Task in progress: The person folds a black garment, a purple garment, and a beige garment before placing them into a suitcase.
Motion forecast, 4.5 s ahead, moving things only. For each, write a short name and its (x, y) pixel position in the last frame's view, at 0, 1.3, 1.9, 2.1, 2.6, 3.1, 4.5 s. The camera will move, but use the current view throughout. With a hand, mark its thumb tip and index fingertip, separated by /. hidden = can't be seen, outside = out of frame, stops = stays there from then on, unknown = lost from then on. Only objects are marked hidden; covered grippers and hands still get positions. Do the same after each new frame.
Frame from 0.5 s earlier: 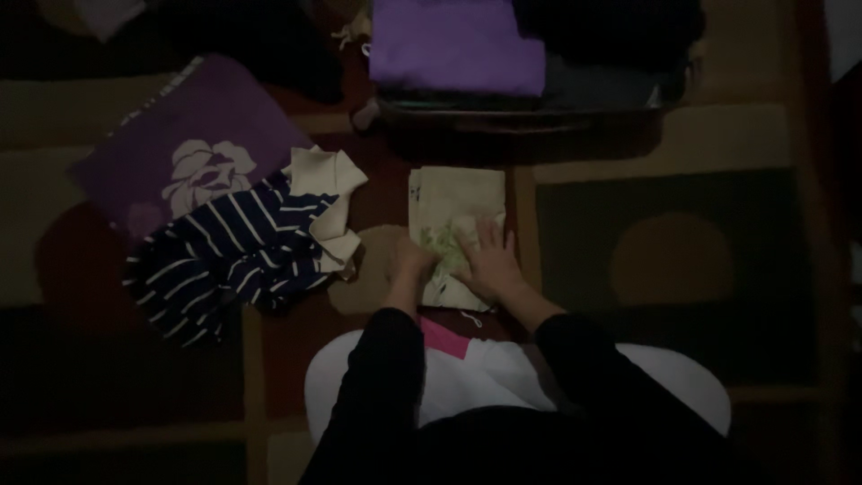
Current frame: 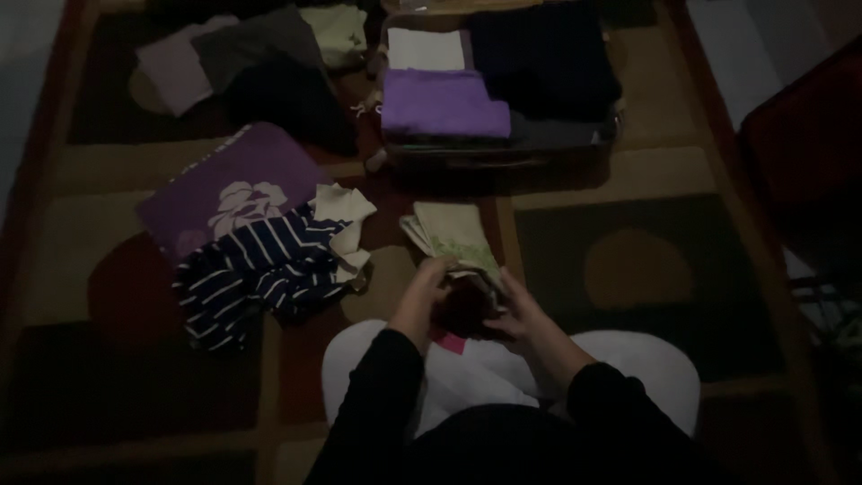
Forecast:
beige garment with green leaf print: (455, 247) (361, 406) (363, 398) (371, 395) (372, 390) (458, 335) (482, 83)
left hand: (456, 257)/(455, 259) (278, 391)/(233, 364) (356, 405)/(309, 377) (339, 398)/(295, 379) (334, 429)/(335, 410) (379, 352)/(373, 325) (449, 104)/(438, 89)
right hand: (506, 275)/(496, 285) (422, 332)/(429, 290) (394, 368)/(394, 313) (405, 355)/(406, 319) (423, 368)/(417, 350) (523, 331)/(504, 307) (521, 98)/(530, 83)

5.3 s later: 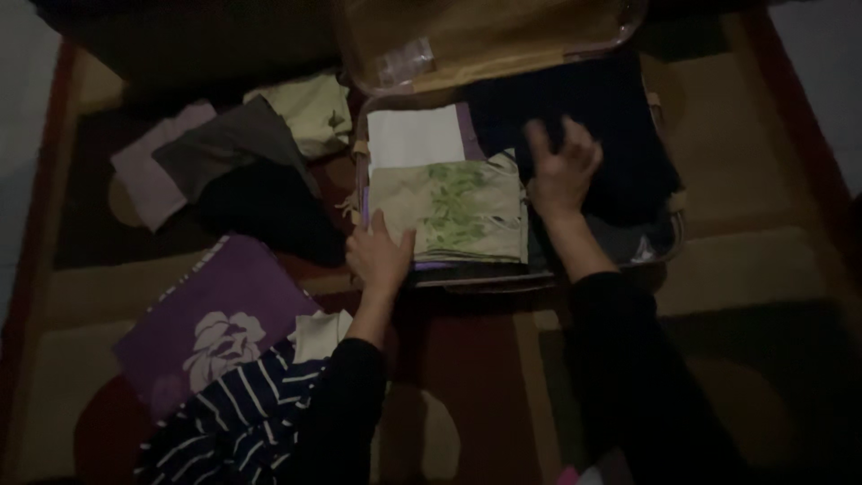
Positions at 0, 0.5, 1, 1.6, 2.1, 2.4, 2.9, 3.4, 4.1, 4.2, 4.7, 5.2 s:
beige garment with green leaf print: (447, 212) (437, 210) (422, 213) (423, 211) (434, 210) (435, 219) (445, 219) stops
navy striped shirt with white collar: (242, 411) (242, 411) (242, 411) (242, 411) (242, 411) (242, 411) (242, 411) (242, 411) (242, 411) (262, 393) outside outside
left hand: (412, 232)/(377, 211) (389, 221)/(370, 220) (391, 243)/(355, 232) (435, 220)/(400, 191) (419, 274)/(385, 243) (425, 274)/(386, 236) (435, 327)/(398, 287) (333, 422)/(322, 410) (208, 429)/(156, 439) (211, 420)/(203, 415) outside outside
right hand: (540, 174)/(541, 131) (497, 210)/(496, 171) (485, 234)/(477, 209) (440, 219)/(470, 172) (499, 248)/(498, 212) (497, 260)/(505, 225) (483, 285)/(502, 250) (449, 441)/(451, 401) (443, 436)/(447, 414) (437, 436)/(443, 411) (456, 418)/(425, 424) (521, 483)/(471, 469)

